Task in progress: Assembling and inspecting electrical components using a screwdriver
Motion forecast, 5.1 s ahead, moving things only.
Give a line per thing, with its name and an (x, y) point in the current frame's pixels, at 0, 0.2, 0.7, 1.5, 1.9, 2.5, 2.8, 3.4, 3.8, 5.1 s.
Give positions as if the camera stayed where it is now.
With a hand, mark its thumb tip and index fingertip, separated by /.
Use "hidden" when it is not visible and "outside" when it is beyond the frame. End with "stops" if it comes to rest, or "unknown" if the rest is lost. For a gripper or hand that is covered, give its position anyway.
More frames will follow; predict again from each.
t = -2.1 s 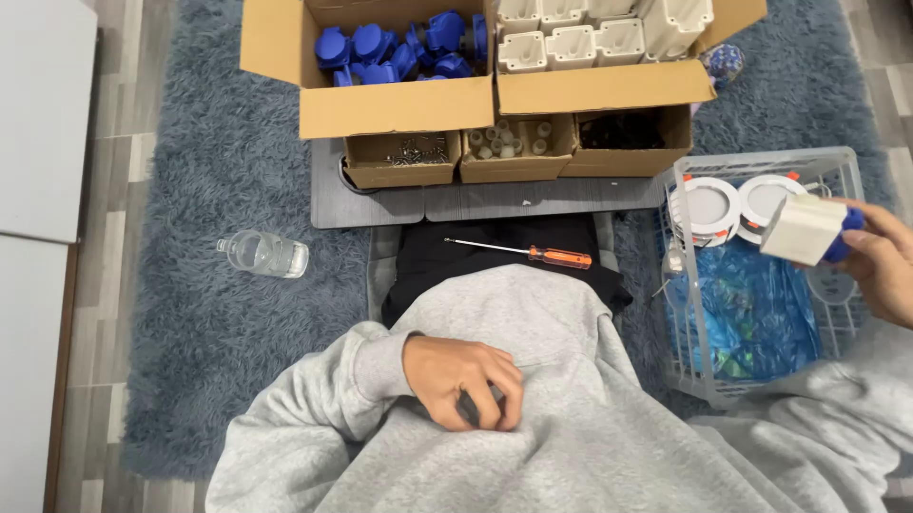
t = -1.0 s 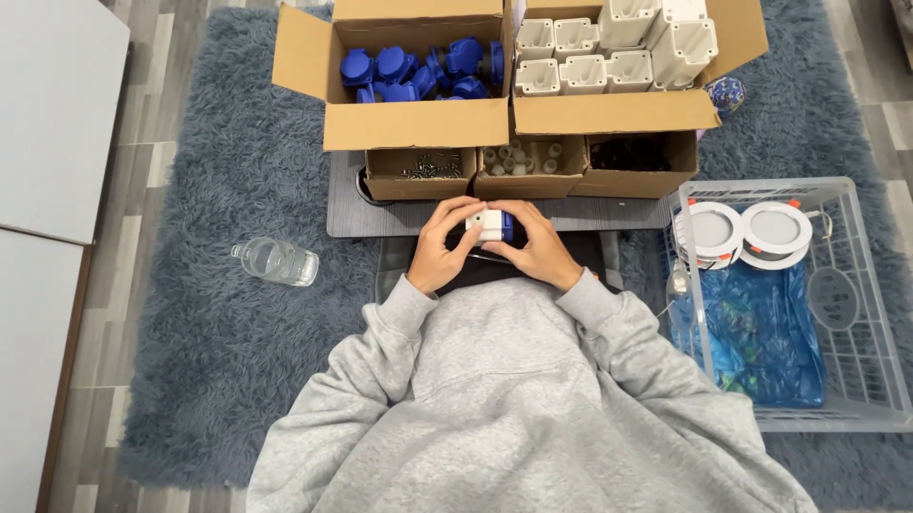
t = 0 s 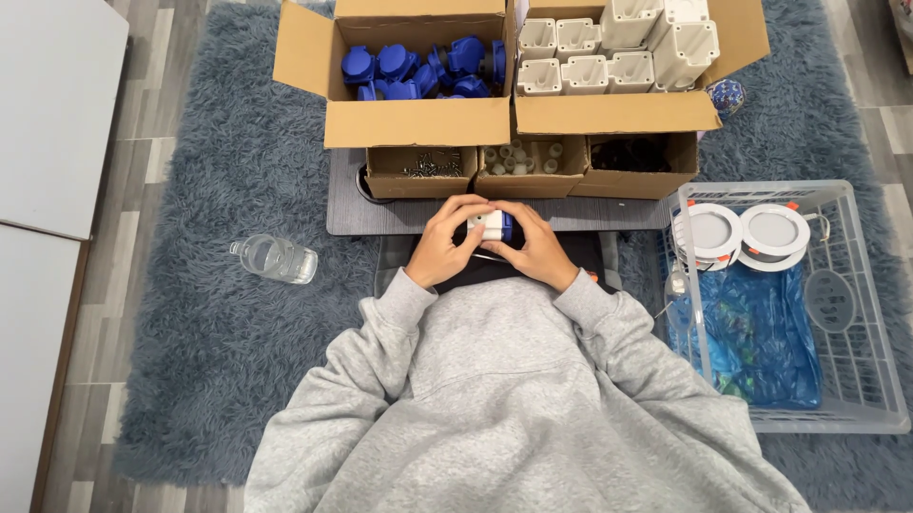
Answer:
small white plastic nut: hidden hidden (477, 218) (476, 218) (476, 221) (476, 218) (478, 219) (503, 182) (517, 159) hidden
left hand: (480, 226)/(493, 209) (484, 223)/(489, 208) (493, 225)/(491, 208) (494, 217)/(481, 210) (478, 223)/(488, 213) (492, 222)/(483, 210) (493, 226)/(494, 208) (491, 215)/(494, 207) (521, 168)/(514, 168) (498, 237)/(496, 216)
right hand: (486, 244)/(490, 204) (485, 244)/(489, 204) (486, 245)/(492, 206) (485, 246)/(490, 206) (486, 246)/(491, 206) (486, 245)/(491, 204) (487, 247)/(492, 206) (486, 246)/(491, 206) (485, 246)/(493, 207) (561, 287)/(556, 266)

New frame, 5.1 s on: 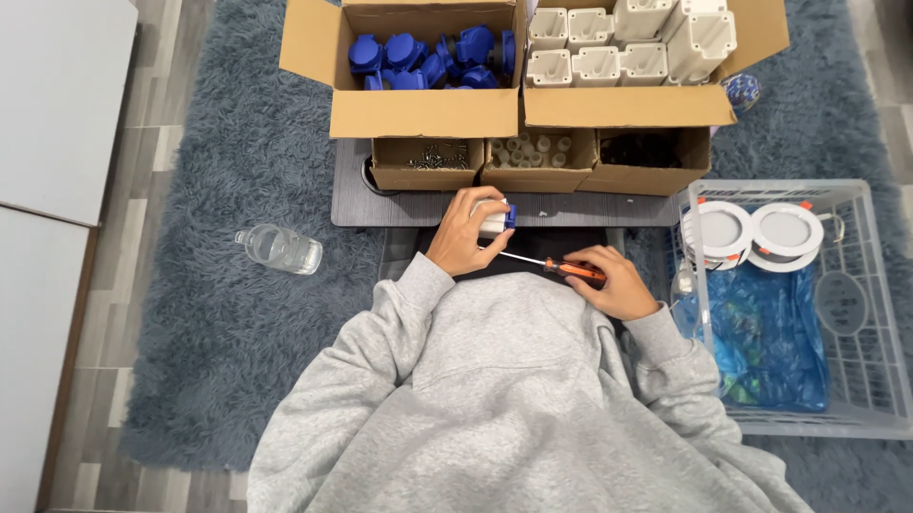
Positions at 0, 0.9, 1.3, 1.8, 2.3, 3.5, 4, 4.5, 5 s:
orange-handled screwdriver: (551, 266) (602, 244) stops
right hand: (570, 282)/(566, 260) (650, 243)/(641, 235) (649, 238)/(640, 232) (635, 235)/(632, 226) (638, 221)/(625, 231) (637, 221)/(624, 220) (637, 223)/(619, 223) (636, 238)/(635, 227) (637, 234)/(627, 230)

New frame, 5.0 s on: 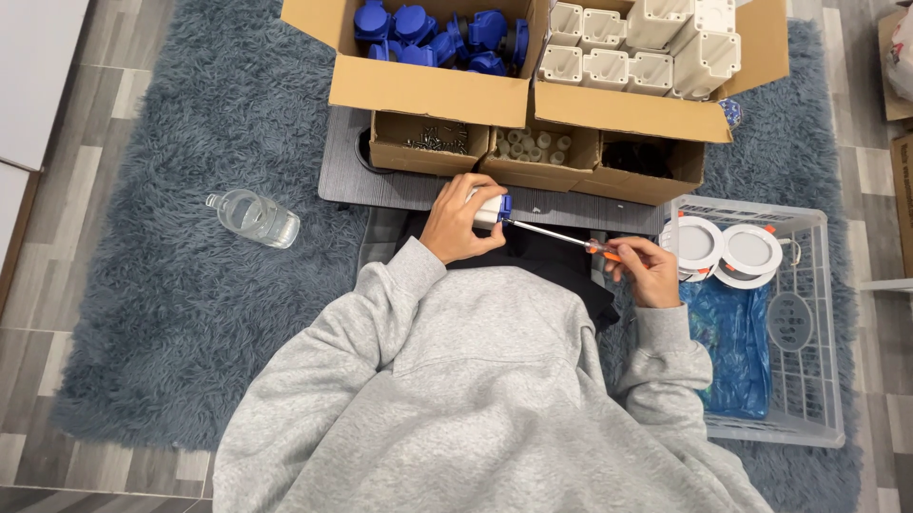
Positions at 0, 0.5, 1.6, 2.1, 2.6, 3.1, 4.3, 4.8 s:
orange-handled screwdriver: (589, 245) (591, 247) (590, 244) (589, 245) (591, 244) (599, 244) (608, 230) (606, 237)
left hand: (496, 224)/(505, 191) (495, 223)/(508, 185) (500, 213)/(507, 212) (502, 214)/(506, 213) (504, 213)/(508, 211) (512, 209)/(518, 207) (506, 218)/(510, 177) (494, 224)/(508, 207)
right hand: (624, 246)/(615, 241) (616, 257)/(620, 248) (613, 258)/(618, 251) (623, 248)/(613, 240) (614, 258)/(621, 251) (625, 259)/(631, 254) (651, 248)/(645, 234) (656, 247)/(648, 237)

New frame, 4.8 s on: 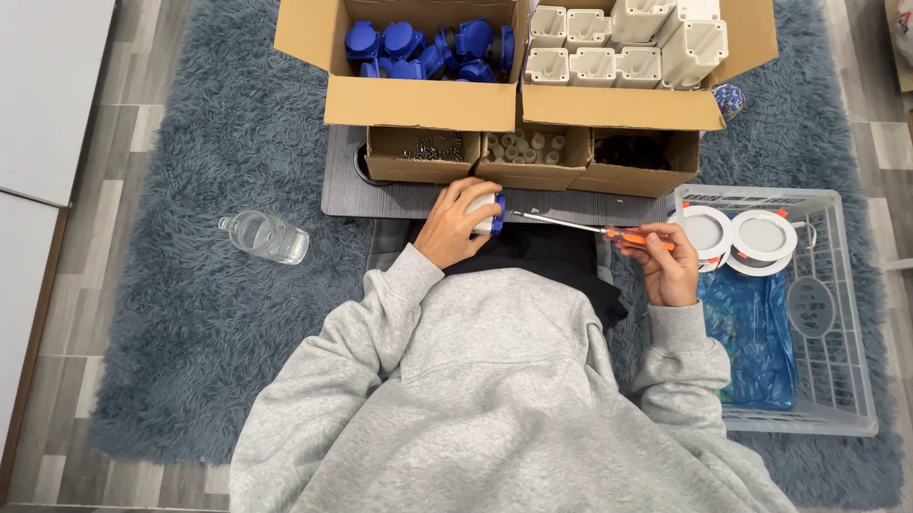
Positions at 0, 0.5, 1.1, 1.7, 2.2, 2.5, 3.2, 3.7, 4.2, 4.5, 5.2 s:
orange-handled screwdriver: (605, 231) (598, 235) (591, 234) (589, 234) (588, 235) (587, 235) (583, 241) (584, 238) stops
right hand: (657, 237)/(648, 227) (647, 237)/(640, 229) (638, 236)/(631, 227) (635, 238)/(631, 229) (620, 239)/(620, 226) (626, 235)/(616, 227) (622, 232)/(610, 226) (617, 238)/(611, 227) (614, 243)/(615, 230) (613, 248)/(615, 239) (612, 251)/(619, 240)

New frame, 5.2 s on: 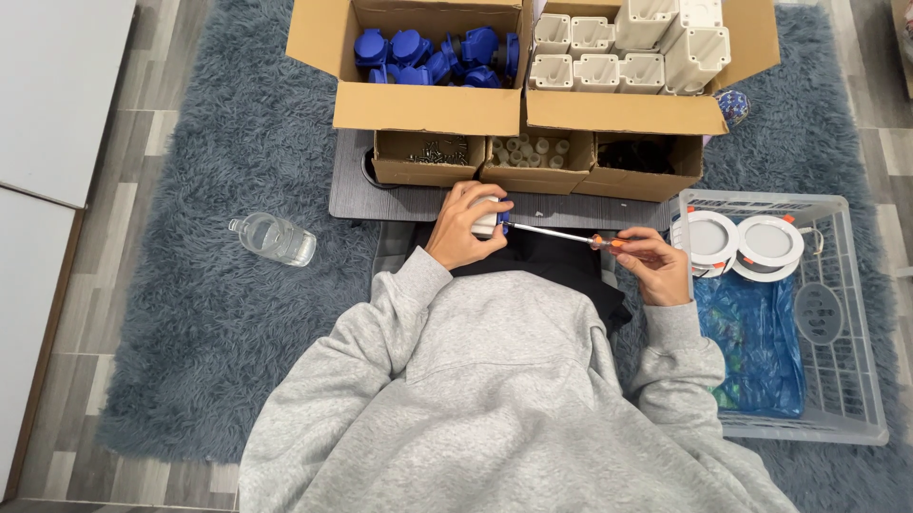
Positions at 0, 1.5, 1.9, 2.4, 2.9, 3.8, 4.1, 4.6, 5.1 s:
orange-handled screwdriver: (593, 241) (608, 242) (614, 239) (614, 233) (603, 229) (600, 235) (597, 241) stops
left hand: (501, 228)/(511, 207) (507, 218)/(514, 215) (449, 164)/(454, 156) (497, 224)/(497, 192) (503, 226)/(505, 191) (504, 226)/(503, 220) stops
right hand: (617, 256)/(624, 246) (641, 249)/(637, 238) (650, 249)/(646, 239) (647, 251)/(645, 232) (652, 239)/(642, 225) (648, 237)/(636, 230) (644, 239)/(634, 232) (636, 240)/(624, 235) (618, 256)/(623, 243)

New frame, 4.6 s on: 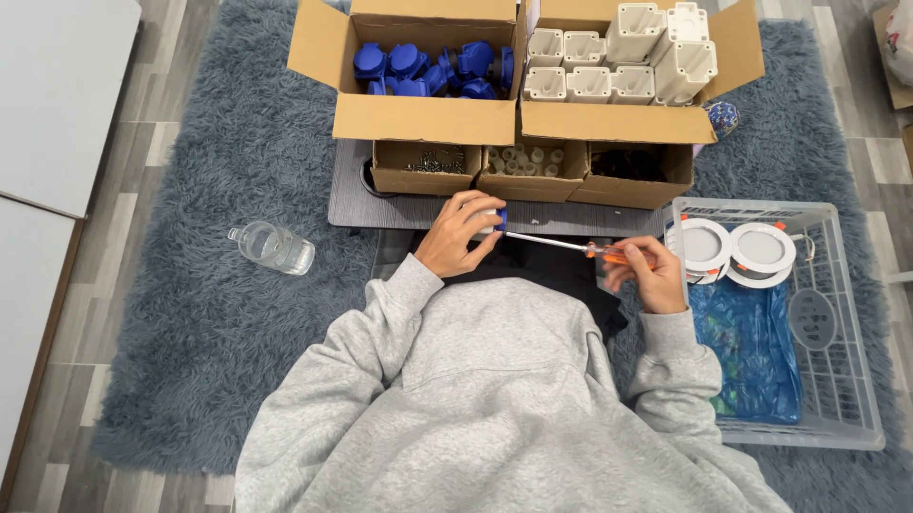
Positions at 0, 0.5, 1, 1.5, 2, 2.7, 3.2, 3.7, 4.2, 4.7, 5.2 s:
orange-handled screwdriver: (589, 249) (589, 248) (586, 250) (586, 252) (584, 253) (585, 255) (593, 250) (598, 251) (602, 252) (602, 244) (604, 228)
left hand: (499, 231)/(502, 222) (498, 231)/(503, 223) (497, 232)/(504, 222) (497, 232)/(503, 223) (494, 234)/(502, 224) (494, 236)/(502, 225) (499, 233)/(503, 222) (505, 231)/(505, 223) (512, 231)/(510, 227) (516, 225)/(514, 221) (517, 210)/(514, 209)
right hand: (631, 246)/(620, 240) (614, 261)/(618, 248) (615, 253)/(615, 241) (622, 244)/(614, 241) (623, 244)/(606, 244) (621, 248)/(611, 244) (629, 251)/(621, 246) (637, 254)/(628, 249) (643, 253)/(635, 248) (641, 246)/(634, 242) (645, 233)/(635, 226)

